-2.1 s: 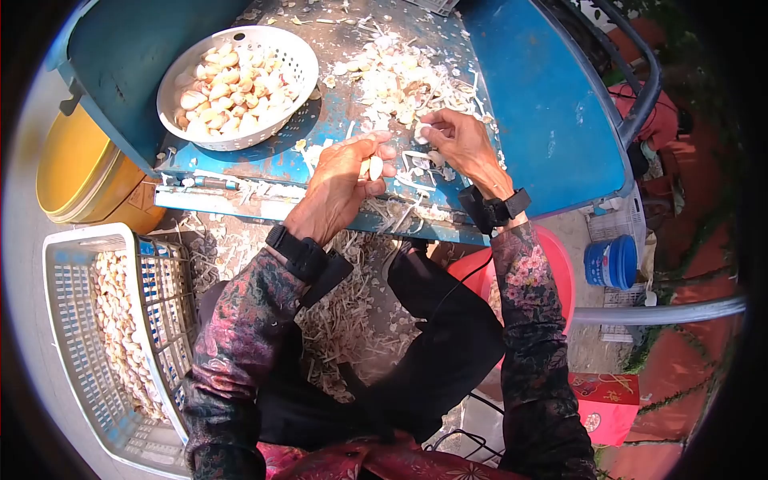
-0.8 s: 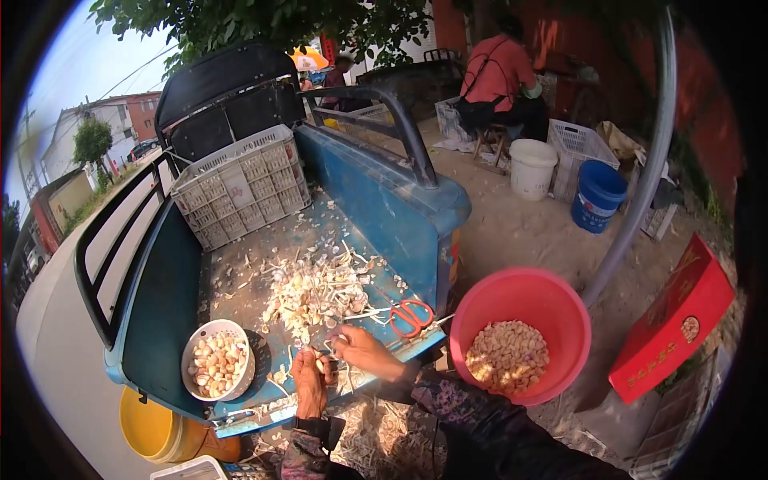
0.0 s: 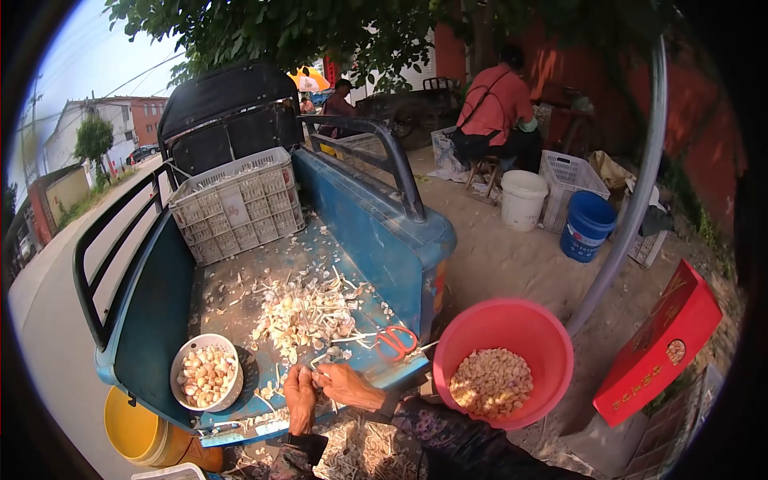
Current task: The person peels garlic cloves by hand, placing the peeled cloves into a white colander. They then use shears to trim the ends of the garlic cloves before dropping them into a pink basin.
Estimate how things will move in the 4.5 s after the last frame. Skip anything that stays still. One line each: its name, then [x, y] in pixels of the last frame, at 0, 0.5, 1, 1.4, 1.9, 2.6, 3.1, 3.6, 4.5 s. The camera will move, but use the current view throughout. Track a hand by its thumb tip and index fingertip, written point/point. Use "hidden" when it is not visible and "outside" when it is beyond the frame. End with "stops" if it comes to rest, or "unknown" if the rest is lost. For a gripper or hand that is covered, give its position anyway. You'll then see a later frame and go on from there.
handful of garlic cloves: [306, 389] [304, 390] [281, 380] hidden hidden hidden hidden hidden hidden
handful of garlic cloves: hidden hidden hidden hidden hidden [296, 366] [293, 369] [292, 383] [282, 380]
garlic clove: hidden hidden hidden [333, 344] [309, 364] [274, 472] hidden hidden hidden
left hand: [304, 368]/[311, 372] [294, 372]/[303, 374] [268, 363]/[278, 362] [227, 352]/[223, 343] [307, 364]/[310, 358] [287, 366]/[292, 362] [287, 369]/[291, 365] [281, 372]/[292, 369] [277, 372]/[283, 367]
right hand: [317, 377]/[326, 379] [330, 359]/[336, 360] [333, 344]/[331, 338] [333, 350]/[331, 340] [310, 365]/[306, 359] [283, 458]/[278, 457] outside [299, 339]/[302, 336] [312, 336]/[311, 328]

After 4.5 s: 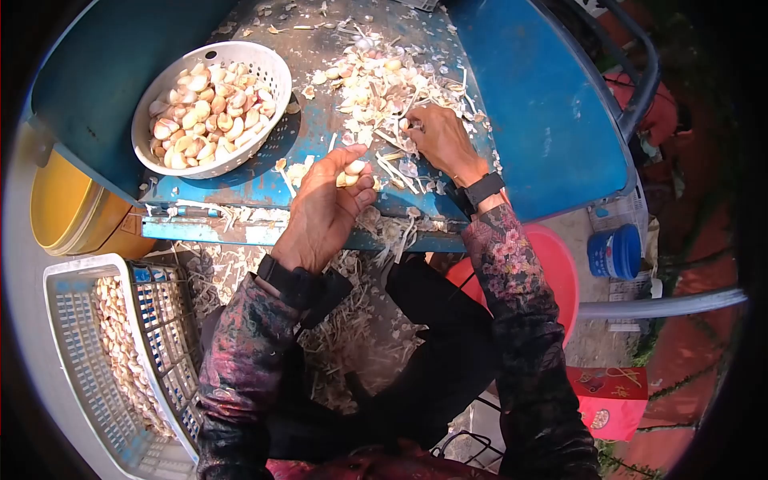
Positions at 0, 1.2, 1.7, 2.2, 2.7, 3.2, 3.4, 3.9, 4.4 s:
handful of garlic cloves: [350, 173] [363, 194] [354, 182] [354, 187] [363, 193] [379, 194] [380, 195] [385, 197] [389, 200]
garlic clove: hidden hidden hidden [433, 152] [426, 152] [396, 175] [401, 172] [411, 178] hidden
left hand: [355, 155]/[363, 152] [364, 160]/[379, 162] [358, 153]/[367, 153] [366, 158]/[372, 156] [380, 165]/[385, 160] [394, 171]/[395, 168] [397, 172]/[398, 173] [411, 176]/[415, 178] [399, 166]/[402, 180]
right hand: [411, 130]/[413, 120] [421, 149]/[423, 137] [440, 174]/[437, 166] [453, 164]/[452, 145] [425, 155]/[426, 144] [407, 183]/[404, 164] [406, 183]/[407, 163] [413, 183]/[405, 165] [435, 172]/[424, 167]

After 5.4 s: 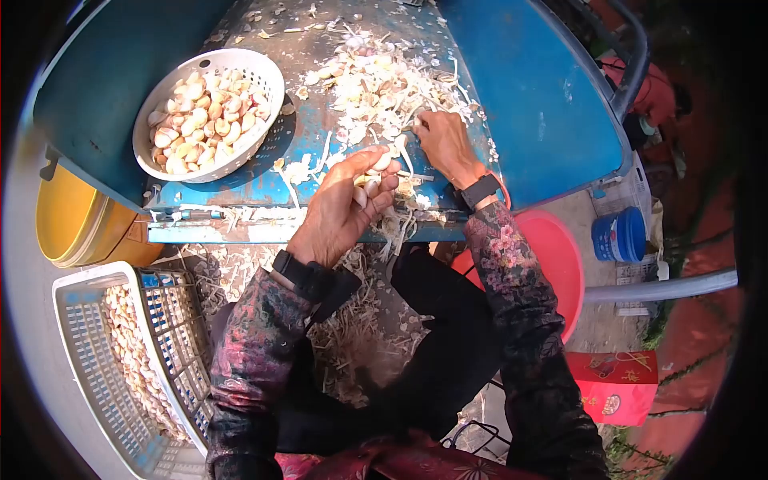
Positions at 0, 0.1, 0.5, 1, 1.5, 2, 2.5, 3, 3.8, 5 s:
handful of garlic cloves: [370, 180] [363, 176] [344, 183] [333, 181] [366, 190] [380, 185] [460, 360] [310, 300] [102, 153] hidden
garlic clove: hidden [419, 121] [504, 186] hidden hidden hidden hidden hidden hidden hidden
garlic clove: hidden hidden hidden hidden hidden [469, 118] [487, 136] [544, 230] hidden hidden
left hand: [374, 152]/[385, 152] [371, 149]/[377, 144] [355, 152]/[357, 147] [335, 142]/[350, 141] [376, 157]/[384, 162] [391, 149]/[400, 157] [498, 389]/[498, 357] unknown
right hand: [422, 126]/[425, 128] [421, 126]/[425, 125] [505, 194]/[502, 186] [406, 145]/[416, 141] [401, 173]/[397, 154] [476, 119]/[475, 109] [503, 136]/[483, 124] [566, 237]/[537, 205] [431, 160]/[417, 151] [182, 150]/[196, 133]

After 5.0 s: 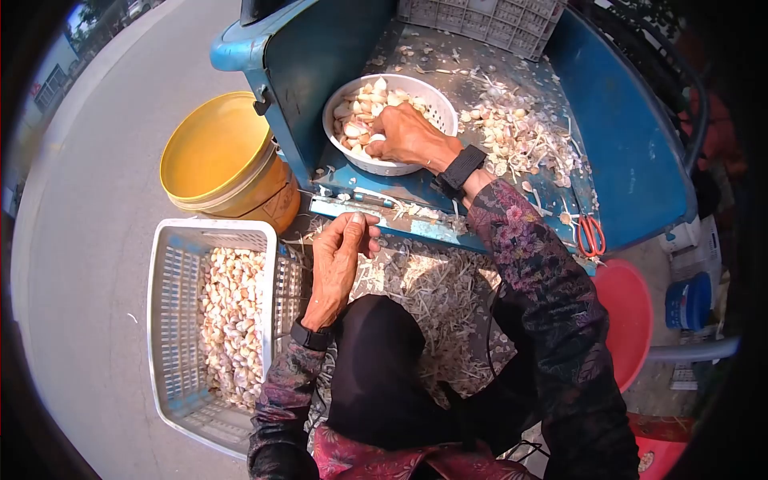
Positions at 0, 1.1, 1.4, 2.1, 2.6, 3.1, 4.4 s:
left hand: [355, 216]/[372, 222] [481, 207]/[483, 188] [520, 193]/[523, 178] [550, 255]/[557, 240] [550, 220]/[545, 224] [541, 196]/[540, 206] [520, 190]/[526, 199]
right hand: [373, 144]/[384, 135] [571, 231]/[567, 209] [565, 210]/[555, 193] [585, 244]/[588, 225] [559, 169]/[560, 158] [553, 186]/[551, 179] [558, 194]/[558, 189]

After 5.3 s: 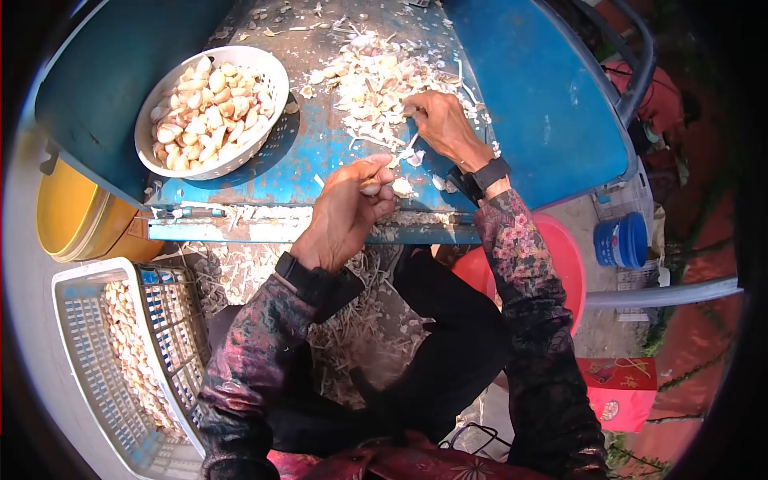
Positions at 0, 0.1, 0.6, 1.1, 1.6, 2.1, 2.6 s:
garlic clove: [371, 187] [369, 187] [375, 191] [381, 191] [402, 205] hidden hidden
garlic clove: hidden hidden hidden [444, 130] [445, 159] [405, 172] hidden
left hand: [378, 162]/[388, 159] [376, 161]/[386, 158] [382, 165]/[395, 164] [393, 164]/[399, 165] [408, 176]/[422, 179] [396, 169]/[406, 180] outside/[516, 474]
right hand: [419, 112]/[412, 102] [412, 114]/[406, 100] [439, 130]/[434, 120] [445, 132]/[448, 123] [445, 163]/[440, 148] [453, 125]/[446, 130] [444, 146]/[445, 135]

